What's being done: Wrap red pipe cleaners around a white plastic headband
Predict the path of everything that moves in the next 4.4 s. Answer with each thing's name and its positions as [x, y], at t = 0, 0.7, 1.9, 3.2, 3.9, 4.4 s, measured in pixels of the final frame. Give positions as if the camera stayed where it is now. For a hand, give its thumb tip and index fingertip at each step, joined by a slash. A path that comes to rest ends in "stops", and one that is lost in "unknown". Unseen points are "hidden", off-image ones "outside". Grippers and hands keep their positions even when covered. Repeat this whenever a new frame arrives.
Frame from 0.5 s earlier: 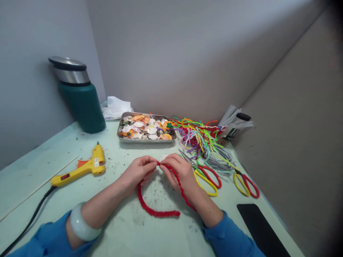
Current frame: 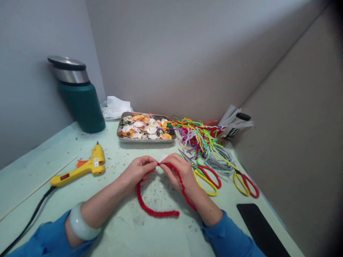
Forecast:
white headband partly wrapped in red: [139, 188] [134, 202] [137, 202] [136, 190] stops
red pipe cleaner: [182, 183] [178, 159] [184, 155] [183, 156] stops
left hand: [160, 163]/[156, 166] [159, 170]/[162, 172] [160, 172]/[164, 175] [161, 170]/[158, 171] stops

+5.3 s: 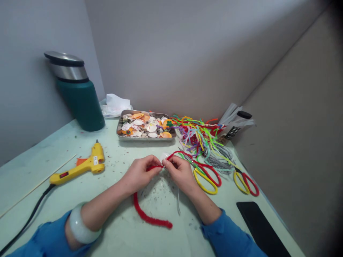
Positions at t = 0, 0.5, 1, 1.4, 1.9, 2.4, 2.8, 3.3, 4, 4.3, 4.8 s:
red pipe cleaner: [183, 153] [183, 154] [183, 155] [184, 154] [184, 154] [184, 153] [183, 153] [183, 154] [182, 154] [183, 162] [184, 163]

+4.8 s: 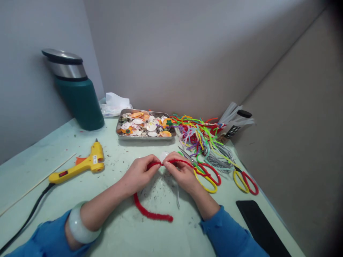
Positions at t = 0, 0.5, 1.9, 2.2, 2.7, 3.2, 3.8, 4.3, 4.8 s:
white headband partly wrapped in red: [136, 196] [135, 197] [136, 200] [136, 199] [136, 195] [135, 190] [135, 192] [135, 186] [136, 187]
red pipe cleaner: [183, 161] [182, 155] [162, 165] [159, 164] [157, 162] [161, 175] [155, 168] stops
left hand: [160, 165]/[160, 169] [161, 166]/[160, 170] [162, 167]/[164, 167] [161, 165]/[163, 167] [161, 163]/[161, 164] [156, 157]/[154, 162] [153, 158]/[153, 163] [157, 156]/[154, 163] [156, 156]/[155, 161]
right hand: [166, 162]/[164, 166] [164, 160]/[164, 163] [163, 158]/[166, 162] [162, 162]/[160, 162] [161, 168]/[159, 170] [164, 161]/[162, 166] [158, 171]/[158, 169] [160, 171]/[161, 173] [160, 171]/[160, 174]

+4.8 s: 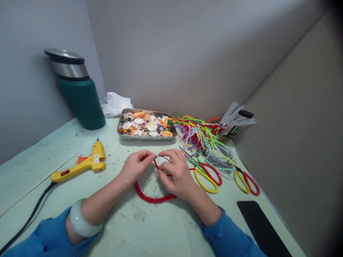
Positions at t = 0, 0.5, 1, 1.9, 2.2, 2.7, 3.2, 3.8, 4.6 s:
white headband partly wrapped in red: [137, 186] [135, 192] [134, 196] [133, 197] [133, 197] [133, 197] [133, 197] stops
red pipe cleaner: [157, 167] [174, 176] [178, 168] [178, 163] [178, 163] [173, 156] [162, 164] [173, 187] [171, 188]
left hand: [156, 155]/[156, 160] [160, 161]/[160, 168] [163, 167]/[165, 169] [161, 165]/[162, 171] [161, 165]/[162, 171] [161, 165]/[164, 169] [162, 166]/[163, 170] [162, 164]/[161, 170] [161, 163]/[158, 165]
right hand: [161, 171]/[161, 173] [166, 163]/[163, 169] [172, 152]/[173, 159] [175, 153]/[168, 155] [173, 153]/[169, 157] [167, 163]/[160, 159] [165, 164]/[164, 165] [167, 158]/[165, 163] [163, 164]/[163, 167]

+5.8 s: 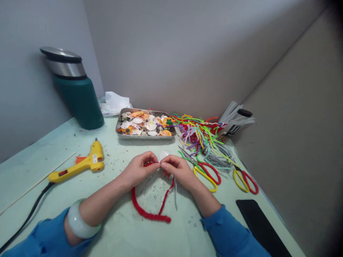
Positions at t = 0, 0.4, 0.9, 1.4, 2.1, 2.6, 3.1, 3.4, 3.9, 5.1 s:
white headband partly wrapped in red: [133, 192] [134, 194] [135, 195] [140, 184] [132, 185] [132, 185] [131, 184] [134, 186] [140, 183] [131, 185]
red pipe cleaner: [170, 188] [170, 188] [173, 186] [179, 181] [157, 142] [158, 146] [156, 141] [162, 146] [174, 166] [152, 139]
left hand: [161, 164]/[157, 165] [159, 163]/[158, 165] [160, 162]/[160, 165] [160, 160]/[159, 162] [160, 161]/[162, 172] [160, 162]/[161, 171] [159, 163]/[159, 170] [161, 161]/[159, 170] [162, 159]/[158, 162] [160, 163]/[161, 169]
right hand: [162, 164]/[162, 167] [162, 163]/[162, 166] [170, 153]/[163, 163] [165, 160]/[162, 159] [161, 162]/[161, 164] [161, 162]/[161, 163] [162, 162]/[161, 164] [162, 161]/[161, 163] [160, 160]/[162, 165] [161, 163]/[159, 163]

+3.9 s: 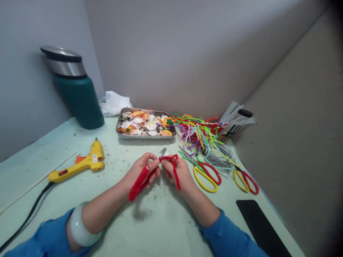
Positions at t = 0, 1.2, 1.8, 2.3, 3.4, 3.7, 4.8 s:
white headband partly wrapped in red: [140, 183] [131, 186] [130, 186] [131, 186] [131, 186] [131, 186] [135, 184]
red pipe cleaner: [175, 166] [152, 139] [152, 140] [153, 139] [153, 139] [153, 139] [160, 144]
left hand: [162, 159]/[158, 162] [160, 163]/[162, 170] [159, 163]/[161, 169] [160, 164]/[162, 169] [160, 164]/[163, 169] [160, 164]/[163, 170] [160, 160]/[164, 158]
right hand: [161, 160]/[162, 165] [162, 163]/[160, 164] [162, 163]/[161, 164] [162, 163]/[162, 165] [162, 163]/[162, 165] [162, 163]/[162, 166] [165, 158]/[166, 152]

